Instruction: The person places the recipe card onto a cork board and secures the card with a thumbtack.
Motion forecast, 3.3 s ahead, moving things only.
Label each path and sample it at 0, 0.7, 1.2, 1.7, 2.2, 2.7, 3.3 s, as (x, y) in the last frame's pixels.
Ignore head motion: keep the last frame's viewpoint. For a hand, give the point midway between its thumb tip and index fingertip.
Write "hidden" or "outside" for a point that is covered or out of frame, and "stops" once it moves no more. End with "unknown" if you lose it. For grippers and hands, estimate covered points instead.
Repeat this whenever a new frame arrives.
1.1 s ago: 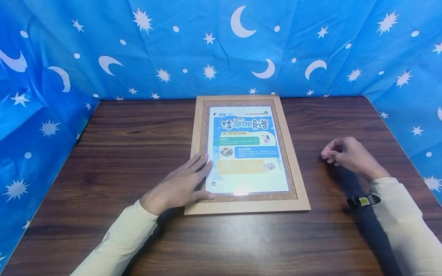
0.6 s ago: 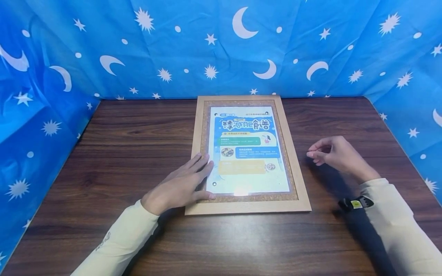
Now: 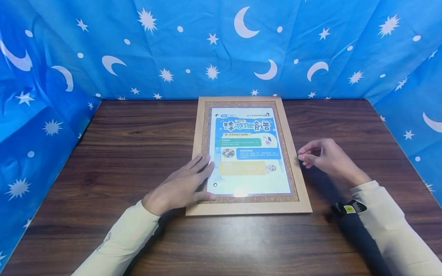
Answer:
small thumbtack: (298, 156) (293, 155) (282, 169) (280, 182) stops
right hand: (289, 156) (282, 158) (272, 172) (272, 181) stops

